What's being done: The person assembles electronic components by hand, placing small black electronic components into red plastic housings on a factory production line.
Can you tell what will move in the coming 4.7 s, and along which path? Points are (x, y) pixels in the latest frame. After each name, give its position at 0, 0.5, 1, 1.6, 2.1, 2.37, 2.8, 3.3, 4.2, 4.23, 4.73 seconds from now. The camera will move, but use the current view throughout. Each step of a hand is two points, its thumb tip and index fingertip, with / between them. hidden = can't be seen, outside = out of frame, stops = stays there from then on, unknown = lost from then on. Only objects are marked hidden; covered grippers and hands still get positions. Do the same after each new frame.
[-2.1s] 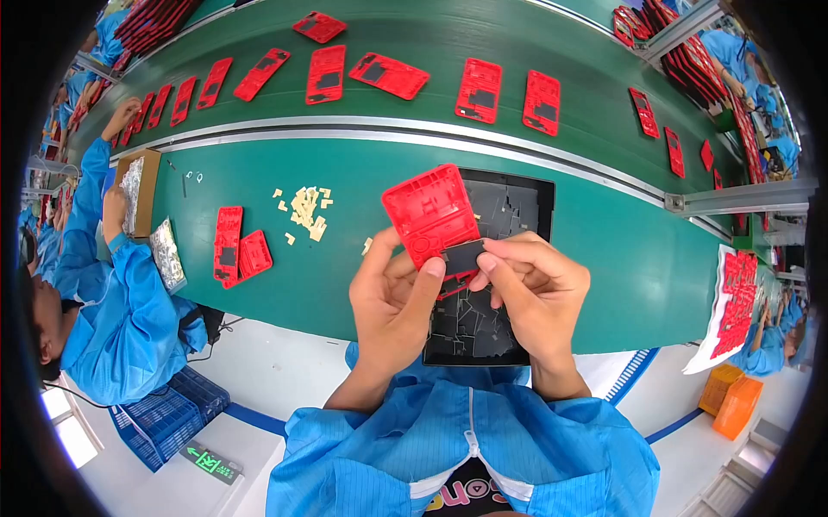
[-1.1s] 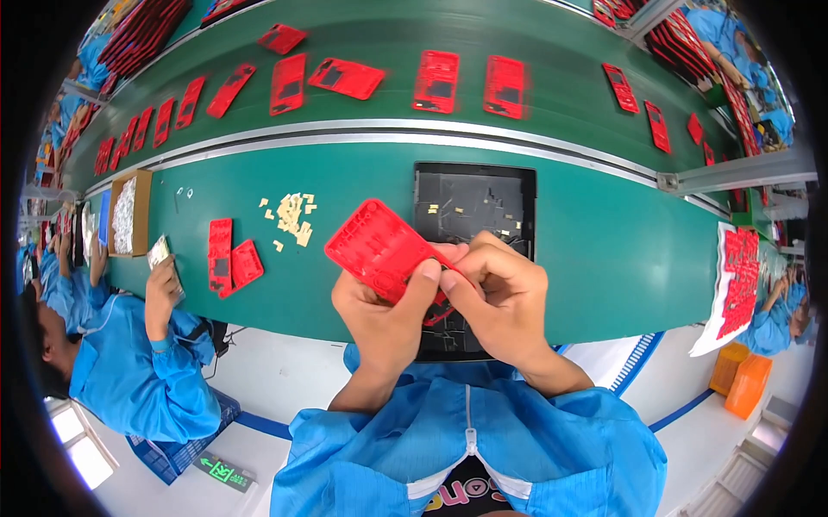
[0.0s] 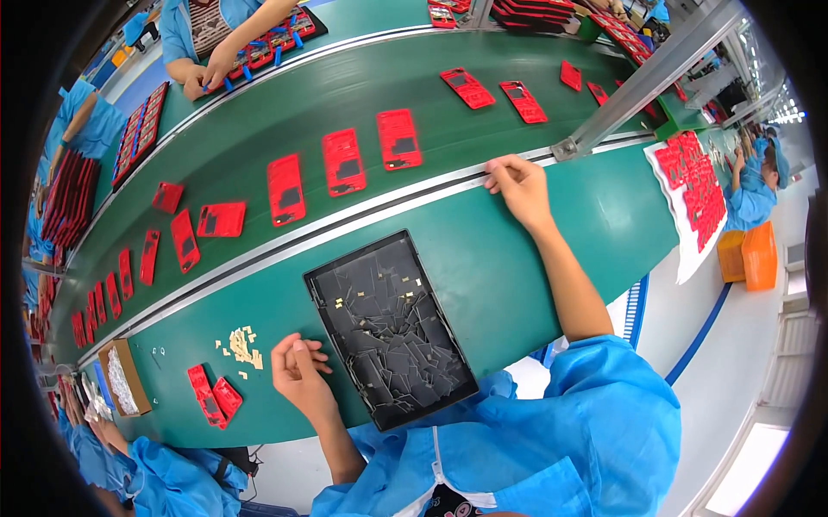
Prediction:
black tray of components: (389, 331) (389, 331) (389, 331) (388, 328) (384, 331) (384, 328) (395, 337) (381, 311) (381, 319) (380, 317) (384, 313)
left hand: (298, 341)/(299, 335) (295, 347)/(305, 344) (307, 352)/(300, 352) (353, 366)/(321, 321) (342, 359)/(316, 321) (342, 353)/(312, 307) (306, 345)/(314, 307) (313, 325)/(310, 282) (348, 339)/(309, 298) (345, 337)/(308, 297) (336, 329)/(311, 296)
right hand: (492, 165)/(487, 168) (528, 125)/(538, 151) (540, 122)/(544, 149) (532, 125)/(541, 153) (461, 230)/(454, 218) (452, 310)/(433, 253) (457, 283)/(436, 253) (437, 263)/(420, 227) (411, 296)/(418, 241) (412, 294)/(419, 240) (415, 285)/(418, 238)

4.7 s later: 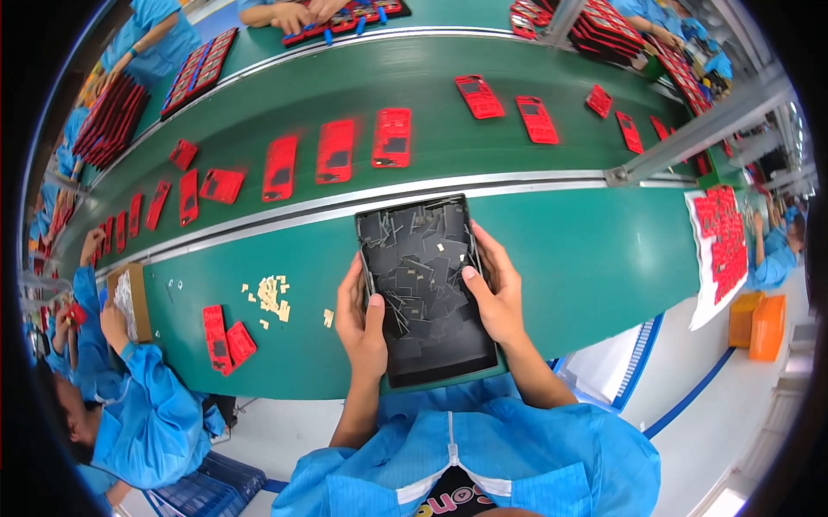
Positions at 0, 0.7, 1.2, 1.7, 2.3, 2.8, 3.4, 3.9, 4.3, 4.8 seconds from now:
red plastic housing: (599, 101) (599, 101) (599, 101) (582, 94) (366, 335) (316, 327) (341, 295) (347, 303) (359, 292) (355, 290)
small flat black component: hidden hidden hidden hidden hidden hidden (428, 232) (427, 264) (435, 269) (434, 271)
left hand: (378, 295)/(359, 259) (375, 297)/(358, 263) (377, 294)/(362, 264) (380, 294)/(369, 269) (371, 316)/(391, 306) (337, 322)/(338, 299) (384, 285)/(361, 261) (385, 298)/(352, 265) (358, 300)/(360, 267) (344, 298)/(349, 261)
right hand: (464, 269)/(474, 226) (467, 268)/(471, 236) (516, 197)/(512, 199) (571, 105)/(584, 99) (440, 323)/(405, 296) (391, 237)/(379, 227) (412, 261)/(409, 255) (422, 281)/(410, 253) (432, 285)/(428, 269) (427, 279)/(429, 264)

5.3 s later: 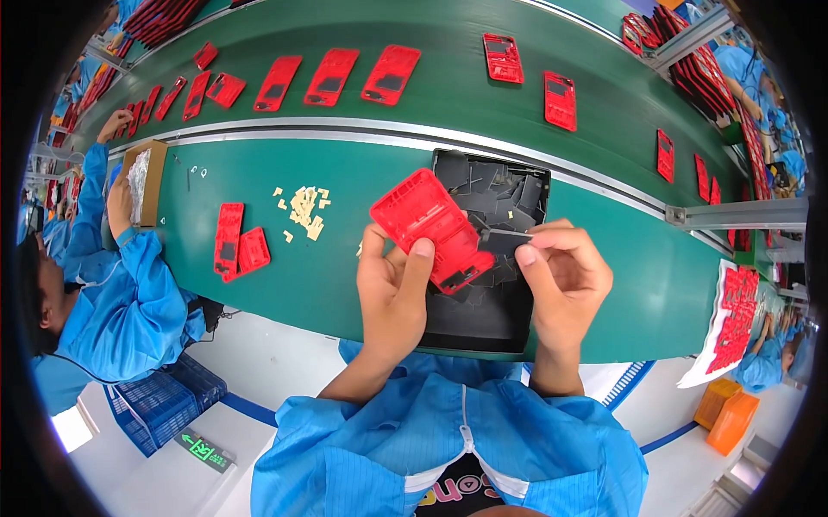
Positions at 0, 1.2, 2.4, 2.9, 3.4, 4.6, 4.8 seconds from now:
red plastic housing: (432, 233) (408, 249) (400, 253) (570, 134) (550, 110) stops
small flat black component: (505, 240) (436, 263) hidden (574, 146) (549, 119) stops
red plastic housing: (701, 177) (701, 177) (701, 177) (701, 177) (701, 177) (413, 247) (399, 250)
left hand: (426, 242)/(411, 200) (439, 263)/(430, 225) (450, 268)/(444, 241) (389, 231)/(380, 207) (379, 220)/(382, 212) (402, 252)/(407, 230) (384, 248)/(389, 228)
right hand: (517, 251)/(530, 239) (455, 278)/(458, 250) (459, 287)/(465, 280) (594, 153)/(593, 148) (658, 149)/(672, 146) (480, 205)/(469, 178) (473, 190)/(465, 172)

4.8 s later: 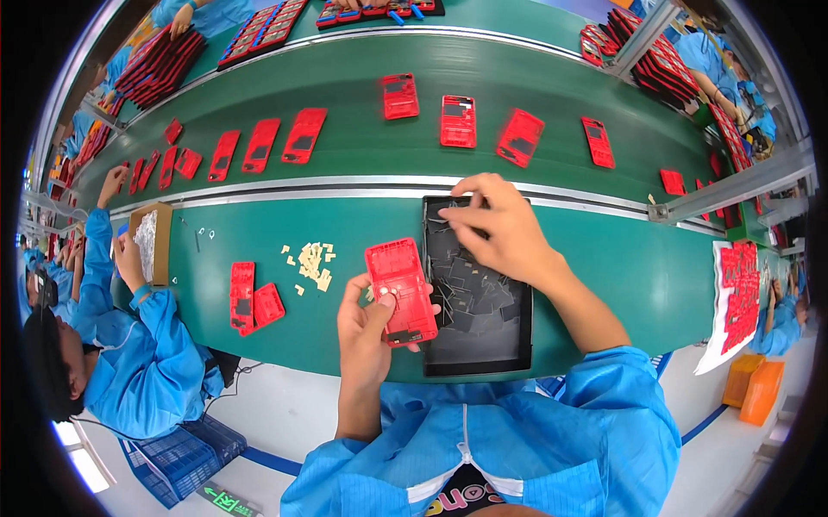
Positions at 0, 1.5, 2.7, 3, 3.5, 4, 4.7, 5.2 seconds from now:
red plastic housing: (401, 292) (406, 280) (411, 289) (417, 286) (536, 141) (500, 138) stops
small flat black component: (440, 217) (442, 292) (434, 310) (437, 309) (544, 149) (503, 147) stops
red plastic housing: (673, 182) (673, 182) (673, 182) (673, 182) (673, 182) (655, 178) (456, 302) (426, 310)
left hand: (387, 291)/(389, 273) (434, 298)/(425, 266) (441, 300)/(429, 278) (442, 298)/(430, 279) (425, 285)/(413, 258) (398, 285)/(396, 265) (434, 296)/(456, 278) (410, 298)/(423, 278)
right hand: (460, 228)/(450, 213) (460, 307)/(461, 274) (455, 315)/(460, 305) (453, 319)/(456, 318) (548, 153)/(542, 157) (619, 155)/(638, 150) (474, 340)/(462, 309) (476, 245)/(486, 230)

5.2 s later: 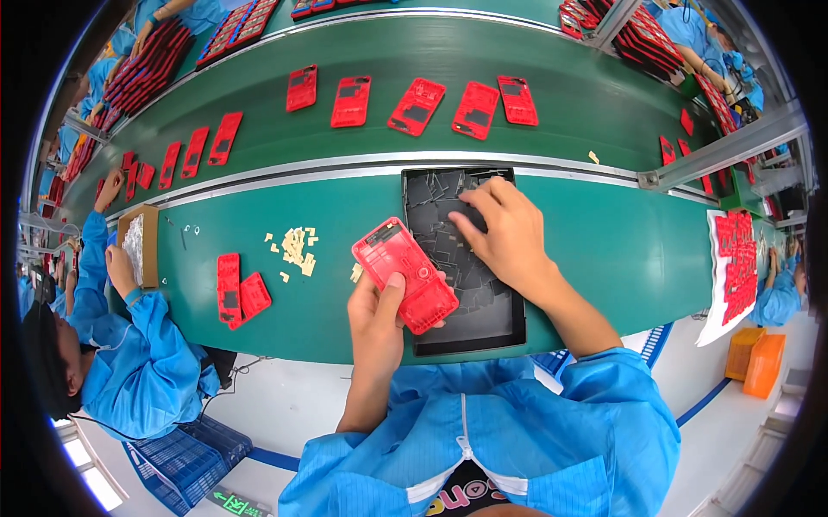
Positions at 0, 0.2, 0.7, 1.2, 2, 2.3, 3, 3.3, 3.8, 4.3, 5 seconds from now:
red plastic housing: (405, 275) (395, 271) (398, 261) (420, 264) (421, 251) (418, 248) (414, 252) (392, 273) (402, 288) (464, 182) (454, 197)
small flat black component: hidden (462, 209) (481, 234) (503, 237) (459, 264) (445, 263) (438, 273) (425, 275) (456, 232) (479, 199) (482, 195)
left hand: (394, 272)/(407, 252) (386, 271)/(398, 250) (382, 273)/(389, 263) (384, 270)/(398, 250) (419, 281)/(401, 245) (417, 281)/(397, 243) (415, 283)/(395, 247) (423, 277)/(408, 246) (431, 286)/(417, 261) (415, 267)/(401, 236) (422, 253)/(409, 221)
right hand: (460, 216)/(470, 200) (474, 214)/(482, 213) (493, 237)/(500, 231) (496, 256)/(512, 239) (479, 264)/(474, 251) (467, 269)/(464, 255) (460, 280)/(456, 267) (446, 295)/(436, 268) (444, 298)/(445, 297) (496, 200)/(490, 198) (495, 184)/(492, 170)

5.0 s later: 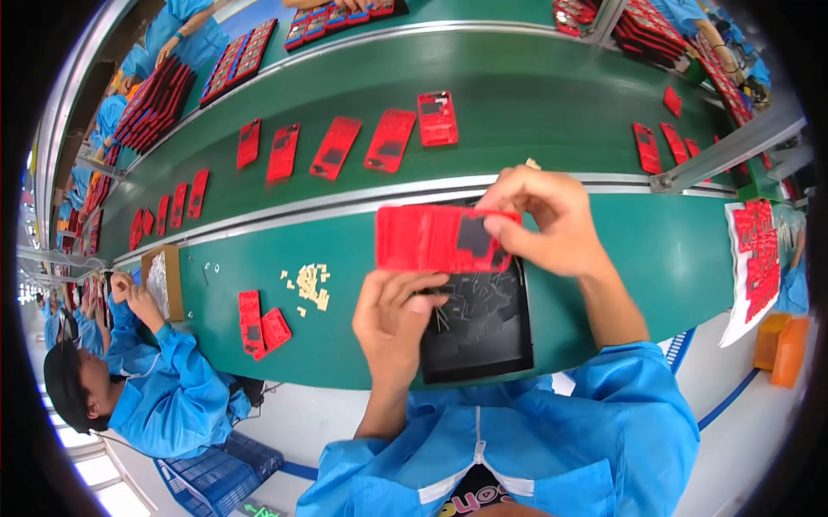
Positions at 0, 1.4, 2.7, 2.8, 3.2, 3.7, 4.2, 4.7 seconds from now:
red plastic housing: (446, 239) (460, 115) stops
small flat black component: (475, 235) (452, 124) stops
red plastic housing: (646, 147) (632, 144) (534, 123) stops
red plastic housing: (674, 143) (674, 143) (654, 134) (652, 138) (608, 115) (399, 288) (350, 281) (393, 254)
small flat black component: hidden hidden hidden hidden hidden hidden (442, 219) (449, 272)
left hand: (421, 294)/(407, 262) (353, 287)/(363, 283) (390, 286)/(394, 292) (391, 285)/(395, 291) (383, 282)/(391, 287) (390, 297)/(398, 280) (367, 292)/(365, 264) (391, 278)/(402, 252)
right hand: (489, 220)/(485, 207) (627, 148)/(653, 136) (632, 129)/(658, 125) (637, 133)/(658, 133) (602, 121)/(632, 107) (433, 283)/(412, 236) (455, 215)/(447, 206) (468, 266)/(467, 250)

